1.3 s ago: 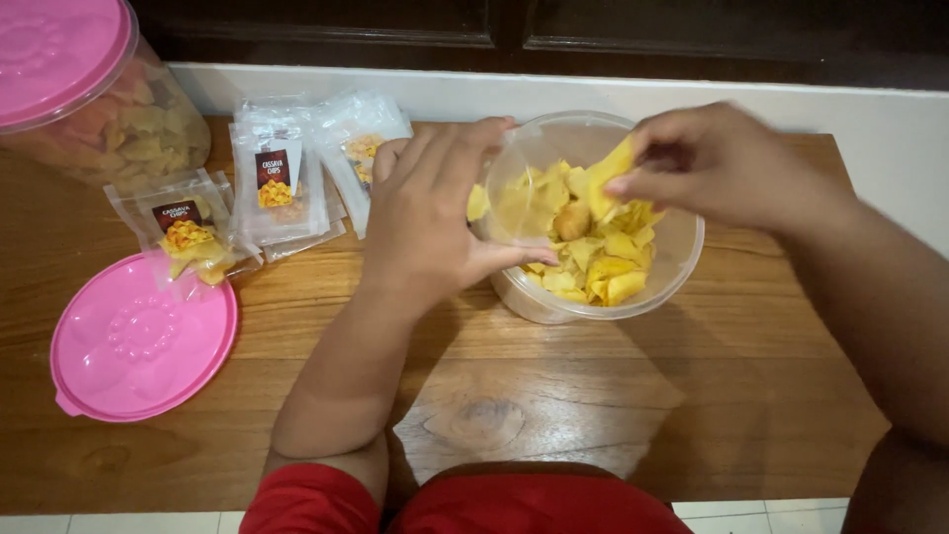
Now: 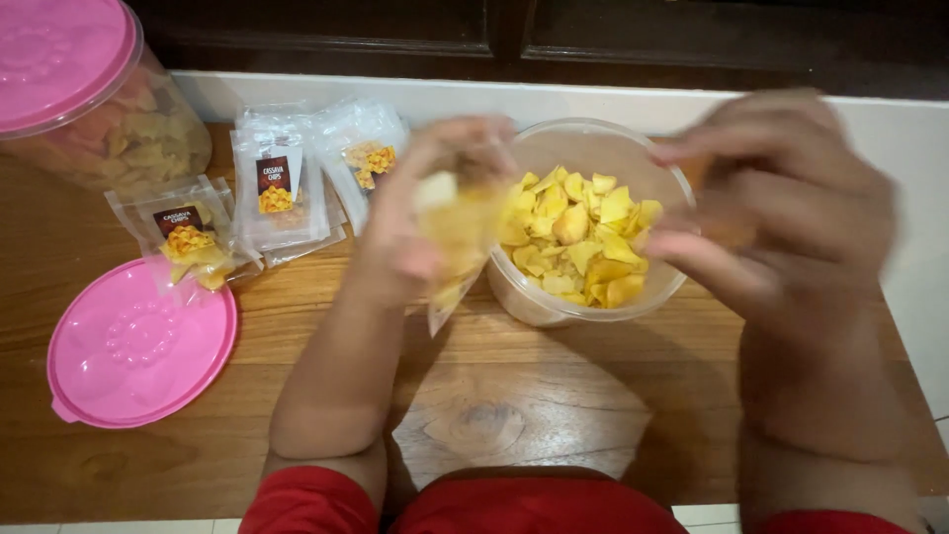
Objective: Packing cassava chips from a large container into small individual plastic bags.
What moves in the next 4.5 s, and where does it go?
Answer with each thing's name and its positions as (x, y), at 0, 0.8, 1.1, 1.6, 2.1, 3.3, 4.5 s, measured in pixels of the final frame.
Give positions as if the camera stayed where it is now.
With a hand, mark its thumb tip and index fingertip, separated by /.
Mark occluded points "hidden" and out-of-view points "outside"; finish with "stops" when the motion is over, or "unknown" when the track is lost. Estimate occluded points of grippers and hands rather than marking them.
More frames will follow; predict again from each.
small clear labeled cassava chips bag: (460, 230) (469, 290) (450, 300) (504, 246) (544, 232) (538, 277) (537, 293)
left hand: (470, 256)/(495, 135) (459, 400)/(487, 210) (392, 436)/(492, 200) (412, 408)/(411, 118) (508, 326)/(466, 106) (530, 230)/(557, 202) (539, 234)/(534, 239)
right hand: (633, 244)/(685, 236) (462, 357)/(570, 185) (461, 401)/(569, 216) (446, 358)/(493, 203) (584, 243)/(614, 123) (564, 245)/(573, 216) (553, 235)/(566, 240)

